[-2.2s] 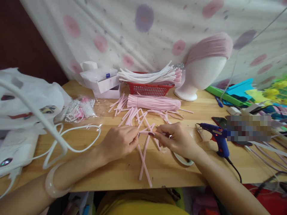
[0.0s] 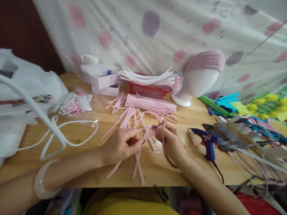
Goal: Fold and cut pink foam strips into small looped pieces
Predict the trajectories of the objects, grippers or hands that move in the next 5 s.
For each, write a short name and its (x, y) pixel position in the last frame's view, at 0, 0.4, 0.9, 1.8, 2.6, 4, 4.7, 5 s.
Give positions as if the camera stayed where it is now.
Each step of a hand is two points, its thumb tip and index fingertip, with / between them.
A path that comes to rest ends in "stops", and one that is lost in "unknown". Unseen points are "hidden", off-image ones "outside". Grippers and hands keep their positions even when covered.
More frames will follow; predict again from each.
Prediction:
pink foam strip: (144, 138) (139, 134) (140, 135) (137, 133) (138, 133) (139, 133) (138, 127) (156, 123)
left hand: (139, 142)/(135, 148) (139, 138)/(132, 145) (140, 139)/(134, 145) (141, 133)/(138, 141) (141, 133)/(140, 139) (137, 137)/(133, 144) (142, 123)/(141, 130) (159, 118)/(160, 121)
right hand: (154, 126)/(163, 137) (148, 130)/(152, 132) (150, 126)/(153, 128) (149, 128)/(140, 136) (147, 129)/(141, 136) (153, 121)/(152, 125) (204, 102)/(194, 111) (175, 107)/(172, 115)

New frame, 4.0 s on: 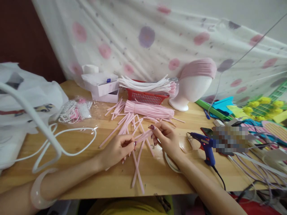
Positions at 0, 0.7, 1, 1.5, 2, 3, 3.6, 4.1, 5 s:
pink foam strip: (138, 139) (137, 133) (155, 128) (160, 129) (162, 127) hidden hidden hidden hidden
pink foam strip: (148, 145) (148, 145) (148, 145) (148, 145) (148, 145) (148, 145) (148, 145) (148, 145) (159, 129)
left hand: (137, 144)/(132, 151) (141, 130)/(140, 137) (157, 123)/(159, 126) (157, 129)/(160, 130) (144, 122)/(150, 121) (149, 117)/(151, 119) (135, 117)/(133, 119) (136, 119)/(137, 121) (155, 113)/(152, 113)
right hand: (152, 127)/(151, 131) (198, 107)/(191, 117) (172, 112)/(170, 120) (164, 128)/(163, 129) (167, 123)/(165, 125) (160, 123)/(157, 127) (157, 121)/(157, 127) (150, 127)/(148, 129) (155, 120)/(152, 128)

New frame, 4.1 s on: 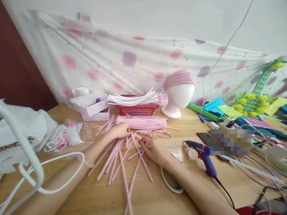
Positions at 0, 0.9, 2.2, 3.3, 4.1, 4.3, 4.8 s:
pink foam strip: (143, 161) (148, 145) (147, 137) (144, 138) (139, 154) (138, 155) (140, 159)
left hand: (128, 135)/(129, 137) (142, 128)/(141, 128) (139, 117)/(142, 120) (140, 131)/(148, 132) (130, 149)/(135, 150) (130, 152)/(133, 153) (131, 158)/(133, 160)
right hand: (142, 142)/(140, 145) (143, 135)/(143, 143) (148, 144)/(147, 148) (146, 139)/(145, 145) (141, 153)/(141, 162) (141, 157)/(141, 163) (140, 159)/(141, 162)

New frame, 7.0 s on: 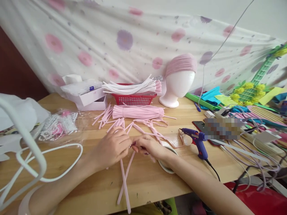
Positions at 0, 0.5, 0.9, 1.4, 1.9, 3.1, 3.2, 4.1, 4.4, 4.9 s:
pink foam strip: (134, 146) (128, 146) (136, 145) (134, 147) (127, 147) (130, 138) (129, 140) (133, 144) (131, 141) (130, 146)
left hand: (129, 143)/(129, 148) (126, 146)/(123, 154) (129, 145)/(130, 145) (130, 147)/(127, 156) (126, 148)/(124, 158) (127, 137)/(126, 140) (129, 138)/(126, 142) (129, 143)/(132, 145) (127, 140)/(130, 142) (130, 144)/(127, 150)
right hand: (136, 145)/(138, 151) (129, 153)/(133, 156) (137, 144)/(139, 149) (136, 148)/(143, 152) (132, 153)/(136, 158) (134, 141)/(133, 149) (133, 143)/(132, 152) (134, 143)/(139, 153) (134, 141)/(134, 151) (132, 150)/(130, 162)

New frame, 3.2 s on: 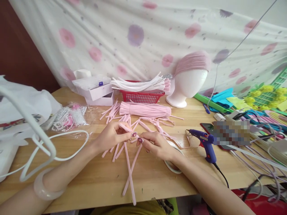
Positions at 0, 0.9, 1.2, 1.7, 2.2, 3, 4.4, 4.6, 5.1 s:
pink foam strip: (136, 136) (140, 141) (138, 138) (137, 143) (139, 138) (139, 139) (139, 139) (140, 136) (140, 135)
left hand: (136, 134)/(133, 139) (137, 140)/(139, 142) (135, 137)/(138, 139) (138, 141)/(135, 146) (138, 137)/(133, 136) (134, 127)/(122, 133) (126, 120)/(117, 130) (126, 119)/(119, 127) (141, 129)/(137, 136)
right hand: (140, 140)/(139, 148) (141, 140)/(146, 150) (141, 138)/(141, 148) (140, 146)/(137, 158) (141, 143)/(141, 154) (143, 145)/(150, 155) (140, 144)/(144, 154) (142, 139)/(143, 149) (140, 136)/(143, 147)

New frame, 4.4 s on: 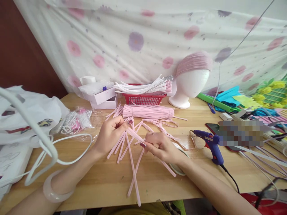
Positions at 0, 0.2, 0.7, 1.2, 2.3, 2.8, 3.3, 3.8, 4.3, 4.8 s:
pink foam strip: (142, 140) (143, 137) (143, 137) (143, 140) (143, 138) (159, 117) (159, 123) hidden hidden hidden
long pink foam strip: (136, 170) (136, 170) (136, 170) (136, 170) (136, 170) (136, 170) (136, 170) (136, 152) (143, 143) (141, 135)
short pink foam strip: hidden hidden hidden hidden (142, 140) (142, 140) (142, 140) (144, 132) (147, 127) (132, 126)
left hand: (129, 122)/(121, 132) (129, 121)/(123, 129) (143, 130)/(140, 137) (142, 130)/(143, 137) (131, 121)/(132, 120) (131, 126)/(133, 126) (143, 147)/(140, 142) (139, 139)/(139, 140) (140, 132)/(141, 134) (138, 129)/(138, 131)
right hand: (143, 145)/(147, 155) (144, 140)/(147, 150) (143, 137)/(146, 148) (141, 138)/(143, 150) (142, 137)/(145, 150) (160, 119)/(158, 124) (158, 120)/(156, 122) (158, 117)/(158, 126) (141, 137)/(138, 144) (141, 139)/(140, 145)

